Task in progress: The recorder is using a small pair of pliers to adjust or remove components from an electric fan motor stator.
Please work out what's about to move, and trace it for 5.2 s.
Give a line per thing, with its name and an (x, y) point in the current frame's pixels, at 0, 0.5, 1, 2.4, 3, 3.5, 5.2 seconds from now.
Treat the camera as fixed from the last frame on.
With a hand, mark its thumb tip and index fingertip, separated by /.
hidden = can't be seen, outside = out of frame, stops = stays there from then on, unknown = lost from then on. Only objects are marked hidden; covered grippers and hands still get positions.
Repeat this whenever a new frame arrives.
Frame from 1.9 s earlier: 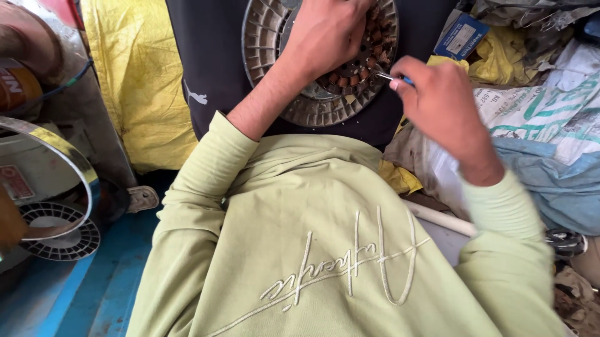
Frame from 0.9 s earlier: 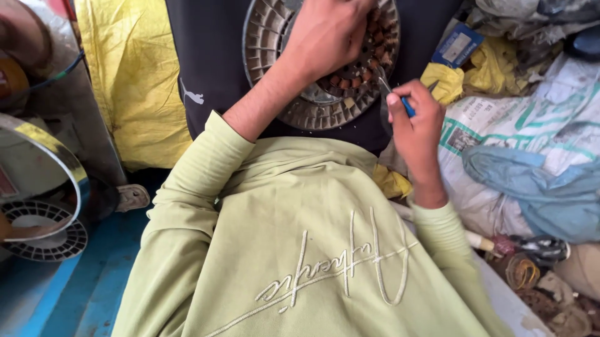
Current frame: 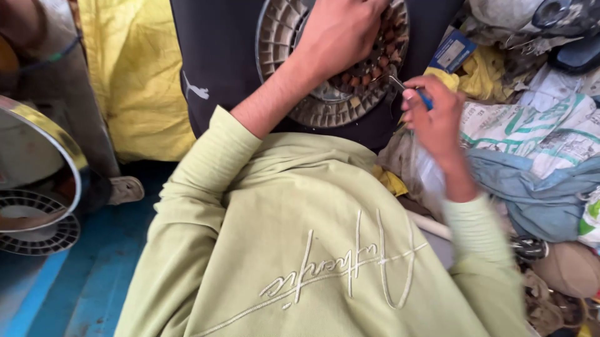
small blue-handled pliers: (411, 91) (399, 96) (382, 103) (385, 110) (396, 110) (398, 103) (382, 110)
round fan motor stator with copper coils: (355, 47) (354, 47) (351, 55) (362, 54) (366, 53) (362, 53) hidden
right hand: (405, 89)/(404, 89) (399, 98)/(403, 93) (393, 106)/(389, 105) (377, 111)/(370, 128) (388, 109)/(397, 108) (391, 107)/(394, 98) (387, 117)/(387, 105)

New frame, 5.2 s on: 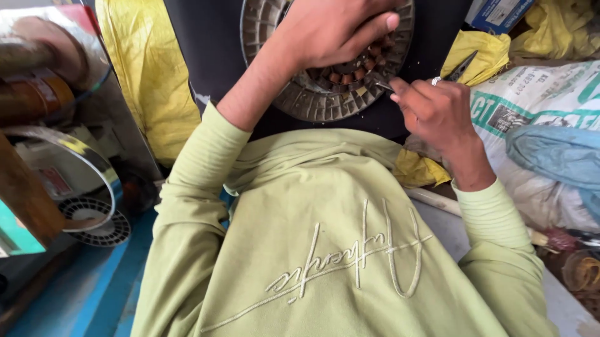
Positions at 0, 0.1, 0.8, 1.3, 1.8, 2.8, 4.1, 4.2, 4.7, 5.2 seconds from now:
small blue-handled pliers: (386, 88) (376, 89) (400, 79) (397, 83) (404, 70) (384, 68) (383, 99) (379, 99) (378, 102) (377, 105)
round fan motor stator with copper coils: hidden (340, 38) (337, 35) (336, 33) (334, 28) (333, 30) (334, 41) (334, 43) (341, 50) (340, 53)
right hand: (392, 94)/(391, 81) (388, 95)/(385, 83) (391, 82)/(394, 77) (386, 85)/(390, 74) (392, 74)/(392, 70) (386, 80)/(388, 65) (363, 129)/(369, 100) (365, 133)/(369, 112) (367, 139)/(371, 118) (353, 126)/(379, 117)

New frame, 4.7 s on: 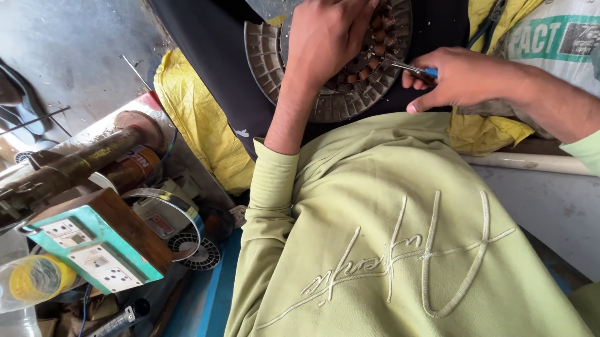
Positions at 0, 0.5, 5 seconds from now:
small blue-handled pliers: (412, 69) (411, 74) (394, 62)
round fan motor stator with copper coils: (342, 40) (344, 42) (331, 46)
left hand: (373, 1)/(367, 4) (369, 10)/(370, 5) (360, 14)/(362, 10)
right hand: (410, 113)/(412, 89) (389, 106)/(418, 86) (403, 74)/(425, 70)

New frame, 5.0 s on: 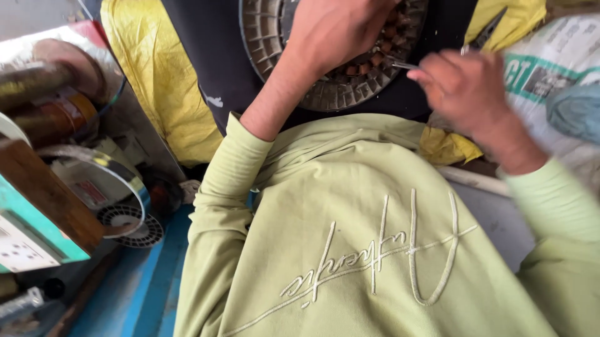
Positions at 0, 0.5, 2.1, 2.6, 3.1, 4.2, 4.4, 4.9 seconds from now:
small blue-handled pliers: (403, 65) (409, 74) (414, 85) (410, 87) (411, 89) (406, 88) (405, 92) (401, 91)
round fan motor stator with copper coils: (350, 32) (346, 33) hidden hidden (362, 48) (355, 39) stops
right hand: (409, 78)/(430, 78) (408, 74)/(410, 92) (400, 112)/(407, 97) (390, 101)/(412, 94) (412, 97)/(417, 92) (397, 100)/(405, 94) (395, 105)/(394, 101) (390, 118)/(380, 114)

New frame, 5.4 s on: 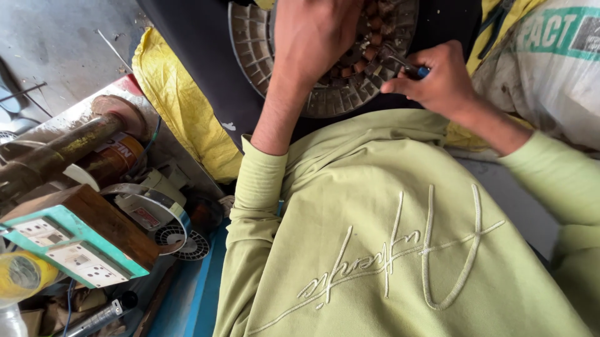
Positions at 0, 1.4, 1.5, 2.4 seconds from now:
small blue-handled pliers: (407, 65) (391, 45) (388, 46) (384, 58)
round fan motor stator with copper coils: (337, 34) hidden hidden (312, 30)
right hand: (381, 89)/(404, 83) (399, 53)/(406, 41) (399, 53)/(404, 43) (392, 47)/(395, 53)

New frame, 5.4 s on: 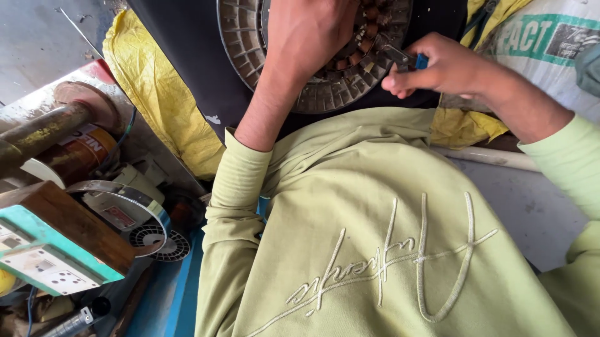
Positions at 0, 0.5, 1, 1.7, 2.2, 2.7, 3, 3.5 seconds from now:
small blue-handled pliers: (404, 59) (401, 55) (407, 64) (397, 38) (403, 46) (399, 57) (401, 54) (402, 60)
round fan motor stator with copper coils: hidden hidden (334, 22) (320, 19) (309, 21) (315, 21) (320, 19) (322, 20)
right hand: (388, 84)/(393, 86) (378, 72)/(406, 73) (400, 76)/(416, 73) (401, 51)/(421, 54) (403, 53)/(402, 66) (391, 85)/(384, 77) (379, 75)/(387, 83) (381, 67)/(411, 76)

